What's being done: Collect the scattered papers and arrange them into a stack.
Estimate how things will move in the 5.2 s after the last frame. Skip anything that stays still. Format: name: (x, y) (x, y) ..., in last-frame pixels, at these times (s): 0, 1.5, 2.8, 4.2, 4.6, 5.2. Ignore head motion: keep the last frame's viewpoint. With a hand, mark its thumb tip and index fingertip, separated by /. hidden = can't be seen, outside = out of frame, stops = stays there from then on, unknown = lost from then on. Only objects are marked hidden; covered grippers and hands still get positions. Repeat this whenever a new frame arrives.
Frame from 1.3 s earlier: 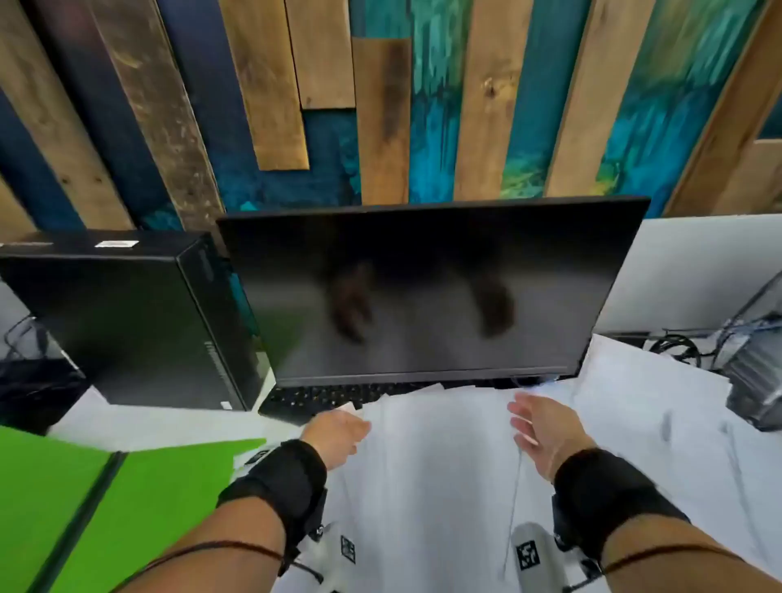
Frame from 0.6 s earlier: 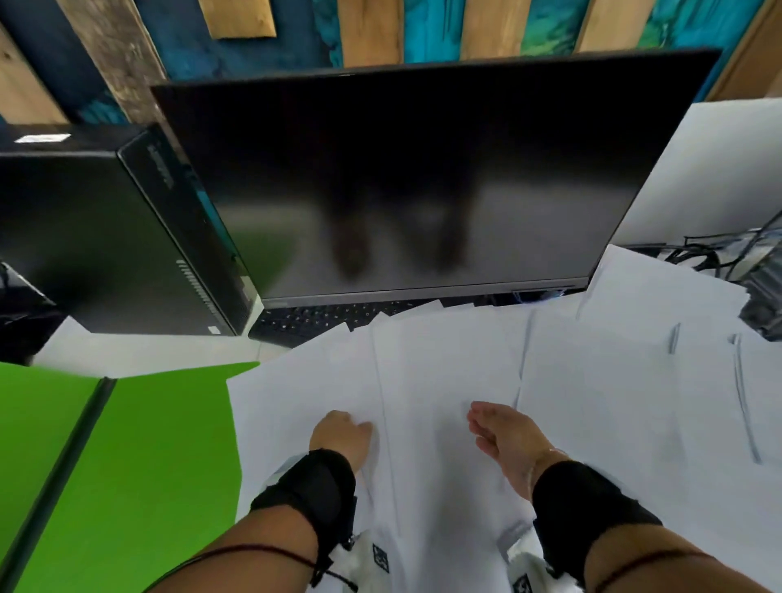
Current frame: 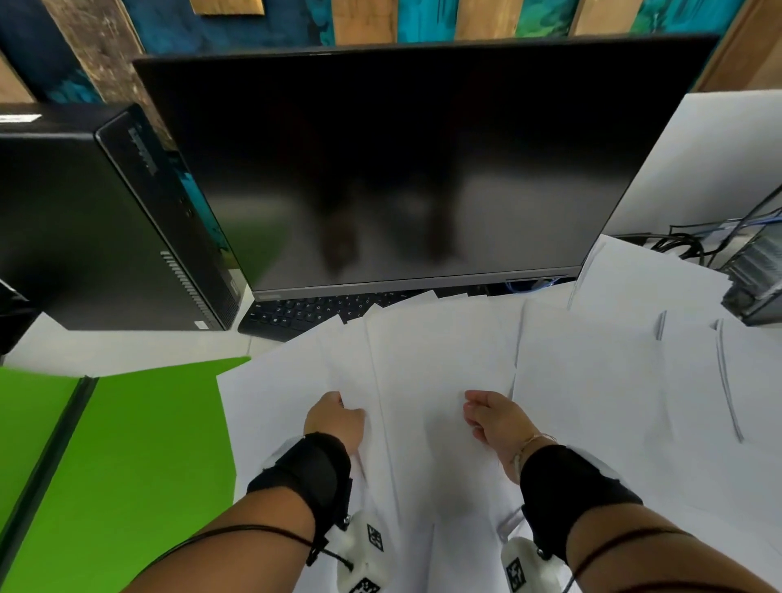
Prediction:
stack of white papers: (442, 416) (472, 405) (462, 239) (506, 428) (500, 427) (501, 435)
thin bundle of white sheets: (590, 397) (590, 397) (590, 397) (587, 407) (598, 360) (469, 425)
left hand: (356, 408)/(355, 411) (382, 420)/(348, 394) (316, 326)/(320, 301) (392, 417)/(369, 416) (388, 419)/(372, 411) (367, 382)/(349, 401)
right hand: (465, 406)/(463, 393) (486, 364)/(494, 351) (445, 270)/(453, 245) (587, 430)/(642, 433) (661, 328)/(653, 322) (522, 407)/(519, 402)

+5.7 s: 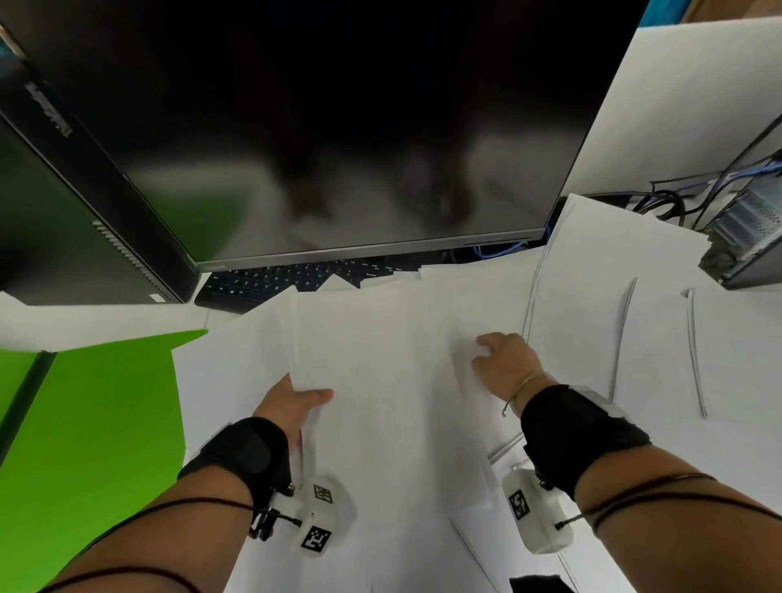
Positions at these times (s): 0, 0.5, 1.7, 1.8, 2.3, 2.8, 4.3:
stack of white papers: (389, 401) (380, 393) (386, 393) (365, 392) (396, 389) (350, 358) (270, 332)
white paper sheet: (574, 342) (571, 330) (546, 321) (478, 334) hidden hidden hidden
left hand: (335, 395)/(327, 376) (336, 388)/(326, 371) (337, 390)/(324, 370) (339, 390)/(326, 373) (320, 371)/(314, 364) (304, 349)/(303, 324) (224, 386)/(223, 369)
right hand: (481, 357)/(477, 340) (535, 352)/(540, 350) (484, 349)/(467, 334) (425, 380)/(404, 360) (472, 353)/(496, 344) (407, 321)/(431, 293) (338, 324)/(347, 292)

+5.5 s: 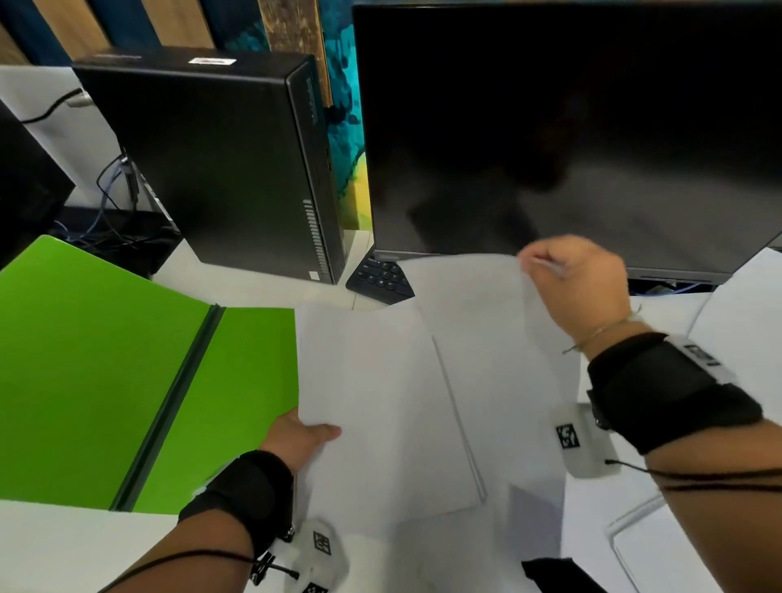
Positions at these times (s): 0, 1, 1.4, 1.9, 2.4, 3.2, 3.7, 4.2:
stack of white papers: (381, 416) (385, 421) (383, 416) (351, 379) (353, 379) (352, 406) (362, 402) (353, 389)
white paper sheet: (495, 361) (403, 413) hidden hidden hidden hidden hidden hidden
white paper sheet: hidden hidden hidden (432, 341) (439, 331) (398, 390) hidden hidden
white paper sheet: hidden (486, 324) (486, 324) (486, 324) (486, 324) (486, 324) (486, 324) (474, 392)
left hand: (337, 435)/(329, 417) (344, 424)/(335, 412) (337, 429)/(329, 413) (309, 404)/(303, 393) (311, 404)/(304, 392) (307, 385)/(298, 390) (315, 409)/(307, 397) (307, 406)/(301, 392)
right hand: (527, 257)/(518, 257) (445, 318)/(446, 306) (470, 329)/(472, 311) (431, 347)/(460, 322) (462, 314)/(465, 309) (435, 347)/(430, 353) (465, 342)/(438, 306) (442, 348)/(428, 315)

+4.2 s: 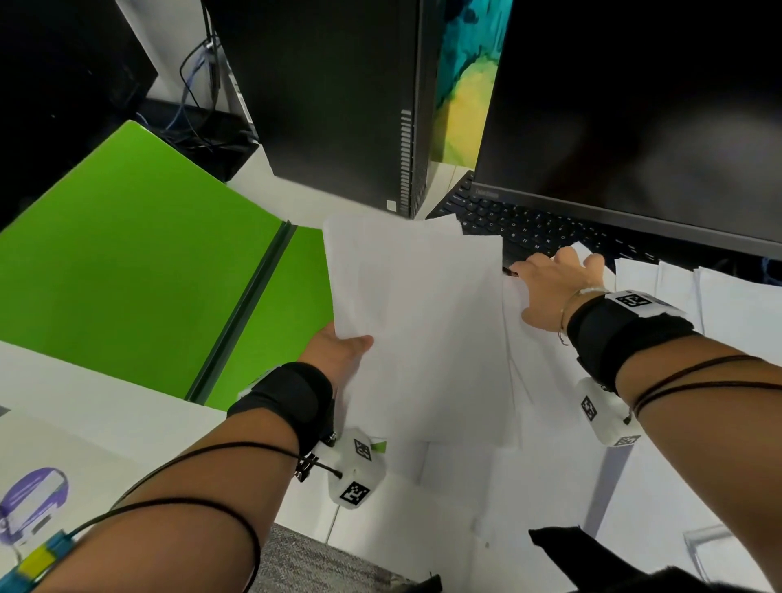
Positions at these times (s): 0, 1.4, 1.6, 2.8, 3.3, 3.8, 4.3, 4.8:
stack of white papers: (422, 333) (419, 333) (419, 333) (417, 395) (413, 354) (418, 350) stops
white paper sheet: (550, 361) (573, 341) (579, 335) (526, 217) (492, 354) (468, 355) hidden hidden
right hand: (526, 306)/(514, 268) (597, 255)/(576, 209) (614, 287)/(643, 213) (629, 81)/(626, 55) (504, 265)/(522, 214) (502, 294)/(535, 268) (499, 320)/(498, 309) (576, 327)/(601, 253)

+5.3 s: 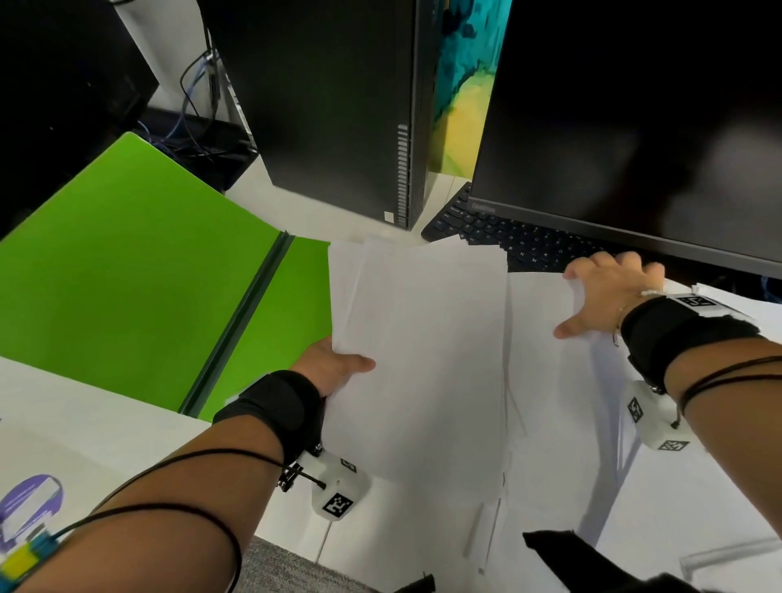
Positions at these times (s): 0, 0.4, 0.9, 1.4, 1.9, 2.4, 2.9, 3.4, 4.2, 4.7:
stack of white papers: (418, 364) (409, 355) (414, 354) (407, 357) (411, 370) (424, 370) (422, 363) (387, 342) (426, 374) (425, 371)
white paper sheet: (556, 385) (556, 385) (556, 380) (600, 165) (435, 370) hidden hidden hidden hidden hidden
white paper sheet: hidden hidden hidden (563, 423) (563, 423) (563, 423) (597, 394) (469, 348) hidden hidden
white paper sheet: hidden hidden hidden hidden hidden hidden hidden (558, 490) (558, 490) (566, 437)
left hand: (372, 364)/(366, 347) (358, 362)/(360, 345) (372, 363)/(363, 341) (374, 368)/(365, 344) (366, 330)/(359, 354) (367, 359)/(367, 347) (367, 359)/(368, 342) (373, 365)/(371, 348) (367, 356)/(367, 340) (366, 357)/(367, 342)
right hand: (548, 335)/(565, 273) (536, 333)/(546, 259) (560, 295)/(561, 283) (631, 26)/(594, 47) (461, 257)/(455, 248) (555, 350)/(522, 319) (587, 244)/(592, 243) (557, 199)/(552, 190) (570, 388)/(549, 322) (564, 370)/(566, 352)

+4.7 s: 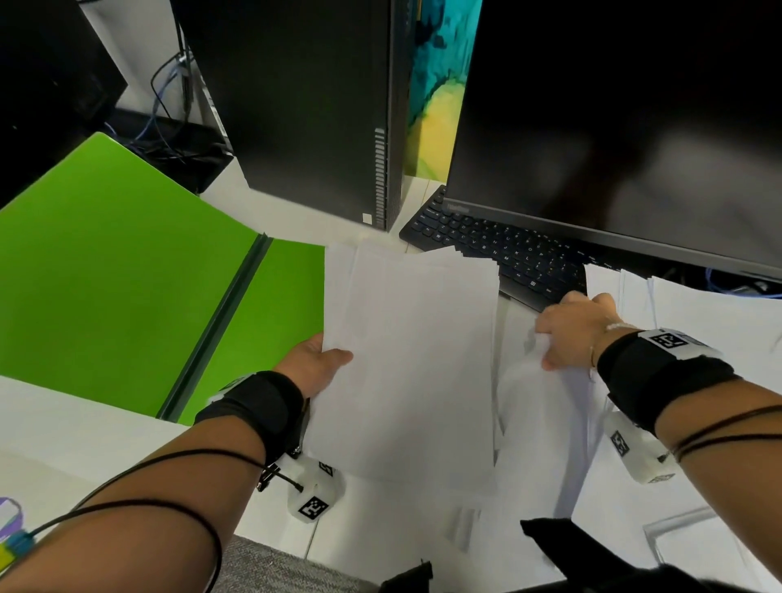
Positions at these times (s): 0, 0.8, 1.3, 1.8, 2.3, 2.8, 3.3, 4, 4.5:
stack of white papers: (407, 367) (383, 366) (400, 377) (405, 373) (404, 372) (407, 365) (403, 367) (406, 370) (409, 374)
white paper sheet: (540, 422) (439, 379) (479, 398) (496, 402) (495, 402) (485, 403) (457, 397) hidden hidden
right hand: (537, 360)/(538, 343) (430, 232)/(411, 224) (484, 351)/(526, 327) (538, 327)/(559, 293) (520, 338)/(550, 322) (510, 324)/(516, 283) (485, 314)/(501, 303) (512, 353)/(507, 329) (509, 393)/(514, 326)

